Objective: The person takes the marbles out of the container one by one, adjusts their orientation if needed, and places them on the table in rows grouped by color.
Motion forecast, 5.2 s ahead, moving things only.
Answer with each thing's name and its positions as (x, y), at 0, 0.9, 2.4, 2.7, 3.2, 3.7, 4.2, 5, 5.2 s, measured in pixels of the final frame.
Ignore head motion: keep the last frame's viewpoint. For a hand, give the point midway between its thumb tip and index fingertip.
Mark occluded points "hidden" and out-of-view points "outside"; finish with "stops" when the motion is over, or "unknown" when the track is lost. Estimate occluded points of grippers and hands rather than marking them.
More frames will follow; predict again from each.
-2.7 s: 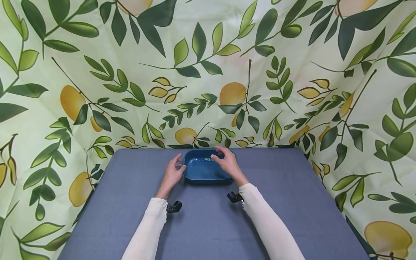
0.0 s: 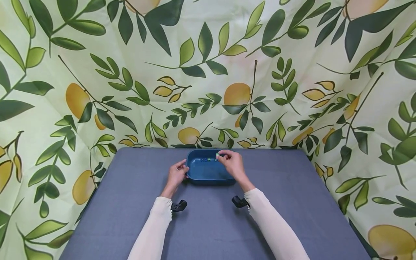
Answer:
green glass marble: (217, 156) (207, 187) (199, 196) stops
right hand: (218, 157) (208, 189) (201, 197) (206, 193) (216, 172) (214, 156) (213, 153) (211, 159) (211, 159)

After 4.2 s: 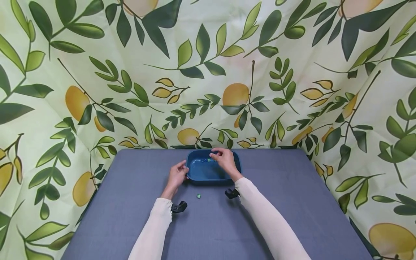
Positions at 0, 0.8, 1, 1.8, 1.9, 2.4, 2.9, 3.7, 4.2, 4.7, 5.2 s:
green glass marble: hidden hidden hidden (208, 161) (208, 161) (209, 157) (211, 163) (209, 190) (208, 195) stops
right hand: (212, 154) (211, 159) (210, 160) (210, 161) (210, 161) (210, 157) (212, 164) (210, 193) (209, 198) stops

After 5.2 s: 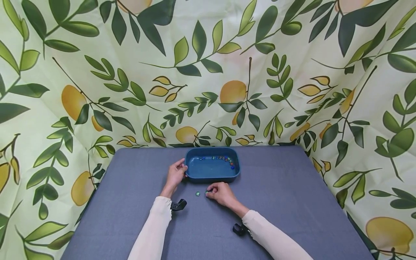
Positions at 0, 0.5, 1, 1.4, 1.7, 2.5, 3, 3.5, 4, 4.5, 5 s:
right hand: (208, 195) (214, 187) (218, 181) (221, 179) (225, 173) (218, 155) (213, 154) (205, 157) (201, 158) stops

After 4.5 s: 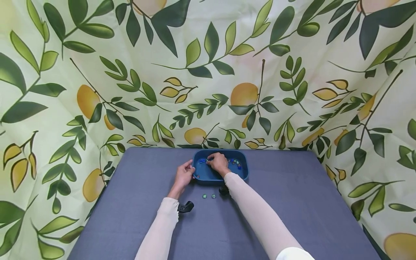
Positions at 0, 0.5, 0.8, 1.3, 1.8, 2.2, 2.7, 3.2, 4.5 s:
dark green glass marble: (207, 162) (208, 160) (212, 154) (219, 167) (223, 188) (224, 193) (222, 195) stops
right hand: (208, 161) (210, 159) (214, 155) (220, 168) (224, 190) (225, 196) (224, 198) (224, 199) (227, 164)

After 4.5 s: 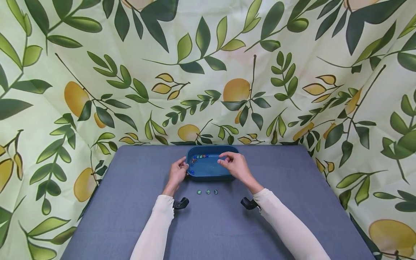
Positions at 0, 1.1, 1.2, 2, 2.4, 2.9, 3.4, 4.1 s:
green glass marble: hidden hidden hidden (201, 158) (201, 158) (203, 154) (210, 157) (222, 176)
right hand: (221, 160) (204, 154) (203, 155) (202, 157) (203, 158) (204, 155) (211, 158) (223, 178)

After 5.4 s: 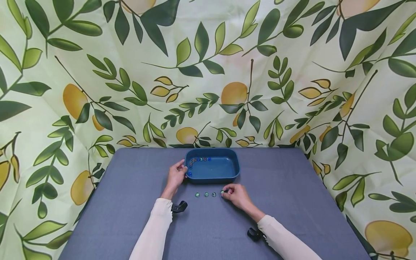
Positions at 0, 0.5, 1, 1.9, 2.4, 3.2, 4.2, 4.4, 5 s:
right hand: (225, 195) (224, 196) (225, 195) (225, 167) (216, 156) (206, 155) (202, 159) stops

